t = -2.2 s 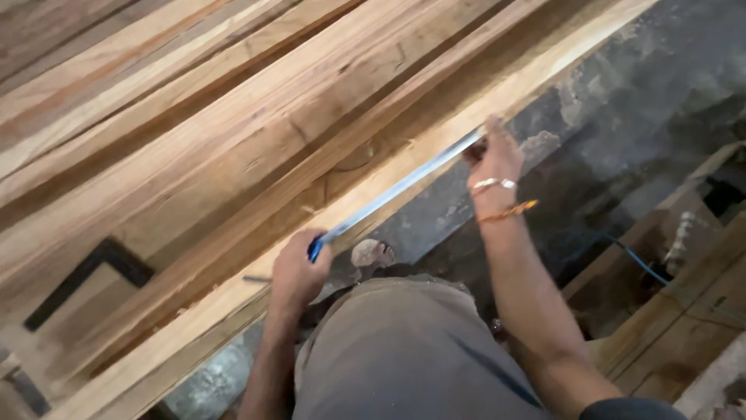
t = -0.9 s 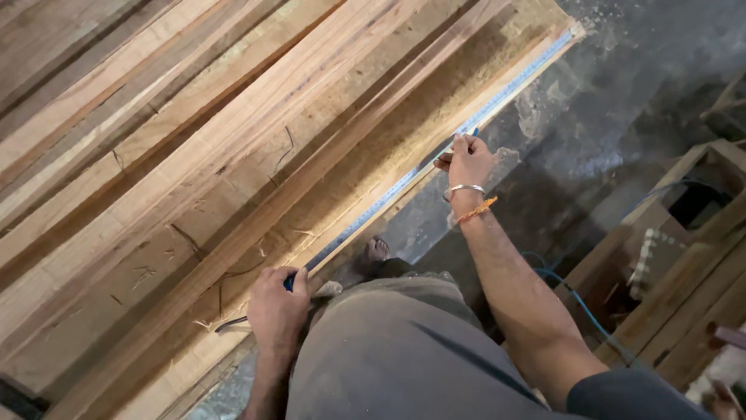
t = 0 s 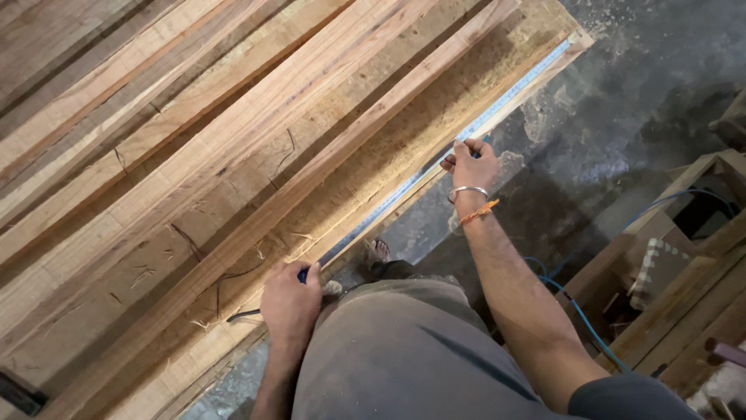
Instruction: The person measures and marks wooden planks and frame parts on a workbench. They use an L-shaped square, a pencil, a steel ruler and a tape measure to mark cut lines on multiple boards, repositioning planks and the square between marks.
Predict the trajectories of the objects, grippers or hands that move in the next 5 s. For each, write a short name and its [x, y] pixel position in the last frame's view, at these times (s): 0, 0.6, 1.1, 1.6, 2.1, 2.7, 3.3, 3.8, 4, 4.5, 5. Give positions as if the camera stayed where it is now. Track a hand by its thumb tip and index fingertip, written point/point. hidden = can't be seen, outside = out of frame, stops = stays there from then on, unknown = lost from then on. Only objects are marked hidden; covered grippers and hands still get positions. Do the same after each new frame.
blue and white tape measure: [303, 274] [312, 257] [301, 266] [253, 306] [193, 353] outside outside outside outside outside outside
blue pencil: [476, 152] [476, 146] [474, 158] [304, 266] [252, 334] outside outside outside outside outside outside
left hand: [316, 264]/[309, 268] [324, 249]/[317, 249] [311, 257]/[302, 260] [264, 298]/[257, 299] [203, 348]/[199, 345] outside outside outside outside outside outside
right hand: [459, 140]/[463, 143] [462, 133]/[465, 137] [460, 150]/[461, 146] [297, 256]/[290, 260] [237, 329]/[239, 329] outside outside outside outside outside outside

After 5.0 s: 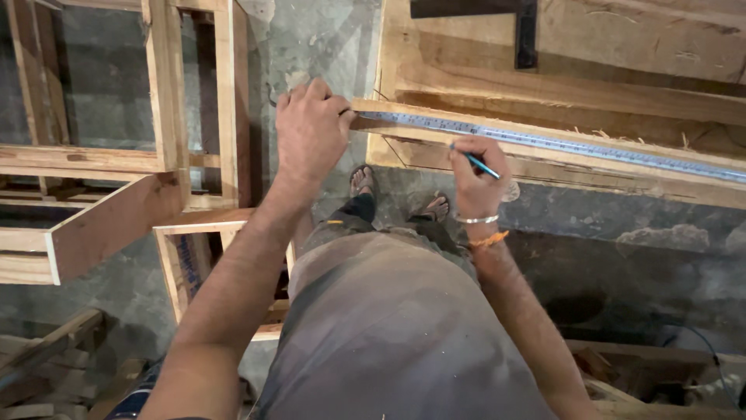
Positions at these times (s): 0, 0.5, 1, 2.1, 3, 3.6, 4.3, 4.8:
blue and white tape measure: [338, 112] [339, 114] [339, 114] [340, 114] [341, 113] [341, 114] [377, 133] [445, 146]
blue pencil: [478, 165] [478, 144] [476, 144] [478, 142] [479, 143] [479, 142] [455, 182] [552, 183]
left hand: [351, 117]/[346, 111] [352, 116]/[346, 111] [351, 116]/[346, 111] [352, 118]/[347, 112] [353, 118]/[347, 112] [353, 118]/[348, 112] [392, 139]/[385, 133] [460, 154]/[447, 151]
right hand: [456, 152]/[461, 147] [459, 135]/[460, 133] [458, 135]/[457, 133] [458, 135]/[459, 132] [456, 135]/[457, 132] [457, 135]/[459, 131] [445, 176]/[434, 166] [558, 170]/[545, 161]

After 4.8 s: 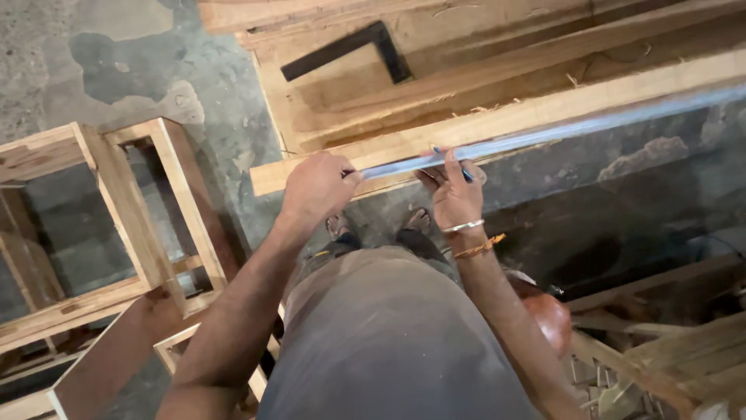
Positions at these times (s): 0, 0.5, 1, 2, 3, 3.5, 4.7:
blue and white tape measure: [345, 175] [345, 179] [323, 154] [342, 64] stops
blue pencil: [456, 167] [476, 160] [440, 156] [431, 108] [443, 78] [368, 201] [352, 185]
black L-shaped square: [374, 33] [374, 33] [374, 33] [371, 41] [338, 32] [312, 148] [321, 141]
left hand: [360, 177]/[352, 178] [362, 179]/[355, 188] [354, 143]/[334, 132] [384, 71]/[376, 75] [316, 74]/[326, 60] [303, 163]/[300, 137] [312, 163]/[316, 145]
right hand: [454, 154]/[442, 151] [474, 152]/[463, 152] [432, 148]/[423, 145] [419, 106]/[409, 106] [415, 88]/[420, 69] [344, 214]/[349, 196] [354, 193]/[354, 174]

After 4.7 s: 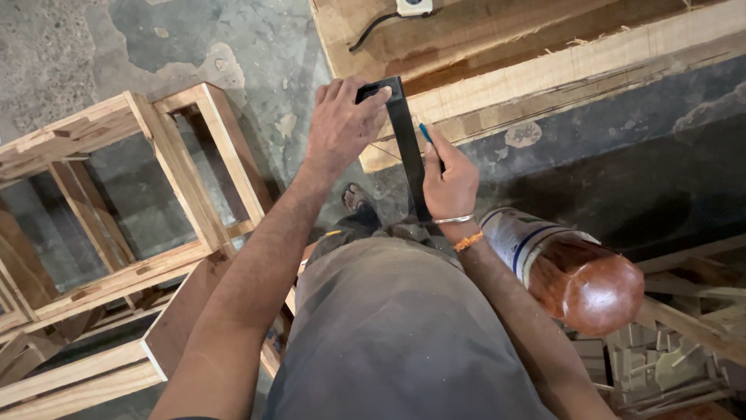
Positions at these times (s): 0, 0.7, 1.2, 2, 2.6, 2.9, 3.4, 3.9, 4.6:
blue pencil: [428, 138] [417, 131] [412, 115] [421, 143] [419, 139] [444, 127] [492, 104] [511, 111] [562, 56]
black L-shaped square: [393, 90] [393, 91] [392, 90] [392, 92] [394, 91] [394, 91] [370, 50] [422, 22] [426, 2]
left hand: [382, 115]/[387, 94] [381, 116]/[389, 93] [380, 114]/[388, 93] [380, 116]/[387, 93] [380, 115]/[388, 94] [379, 115]/[388, 95] [370, 63]/[359, 46] [409, 64]/[401, 55] [455, 29]/[435, 29]
right hand: [430, 146]/[429, 126] [420, 146]/[419, 126] [415, 130]/[412, 106] [426, 155]/[425, 138] [427, 159]/[420, 134] [424, 134]/[417, 115] [486, 138]/[486, 110] [500, 101]/[501, 91] [548, 53]/[542, 44]

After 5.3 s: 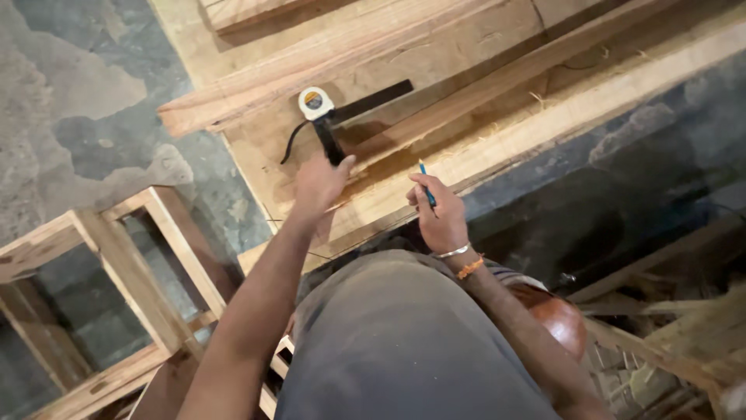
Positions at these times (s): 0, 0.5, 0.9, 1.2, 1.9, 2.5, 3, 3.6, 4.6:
blue pencil: [427, 187] [446, 145] [523, 117] [542, 103] [543, 146] [530, 159] [554, 146] [378, 172] [398, 183]
long pale wooden plank: [548, 56] [548, 56] [538, 58] [559, 67] [569, 113] [554, 122] [591, 100] [537, 122] [572, 100]
left hand: [353, 162]/[338, 166] [327, 185]/[321, 167] [330, 191]/[318, 178] [362, 213]/[327, 189] [347, 248]/[330, 208] [341, 249]/[322, 213] [337, 241]/[321, 208] [344, 238]/[325, 213] [316, 124]/[330, 102]
right hand: [418, 186]/[413, 175] [435, 147]/[427, 137] [507, 106]/[515, 97] [532, 78]/[535, 82] [538, 128]/[545, 128] [517, 146]/[522, 140] [523, 145]/[529, 147] [399, 208]/[377, 186] [389, 223]/[390, 194]

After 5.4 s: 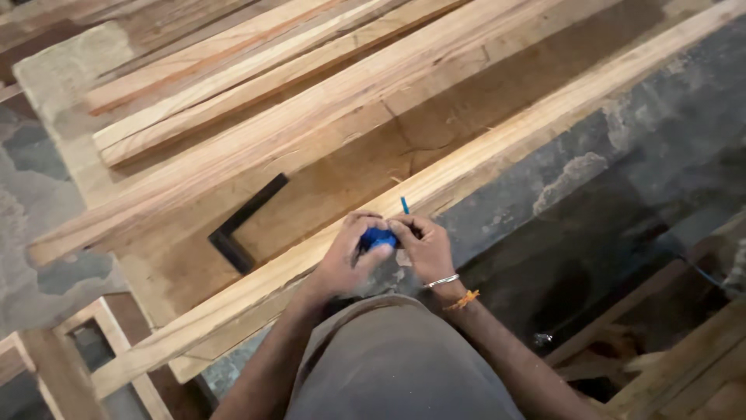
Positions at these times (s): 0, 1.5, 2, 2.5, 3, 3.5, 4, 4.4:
blue and white tape measure: [377, 239] [549, 92] [587, 86] [605, 75] [578, 91] [488, 147] [393, 208] [294, 252]
blue pencil: [404, 207] outside outside outside [647, 59] [543, 116] [430, 185] [347, 225]
left hand: [384, 251]/[384, 226] [560, 85]/[548, 88] [611, 69]/[599, 70] [615, 68]/[602, 70] [581, 88]/[573, 86] [494, 141]/[487, 140] [399, 202]/[391, 196] [302, 245]/[296, 241]
right hand: [394, 223]/[390, 224] [741, 22]/outside [744, 7]/outside outside [639, 65]/[627, 53] [539, 118]/[528, 117] [425, 188]/[418, 187] [329, 237]/[332, 231]

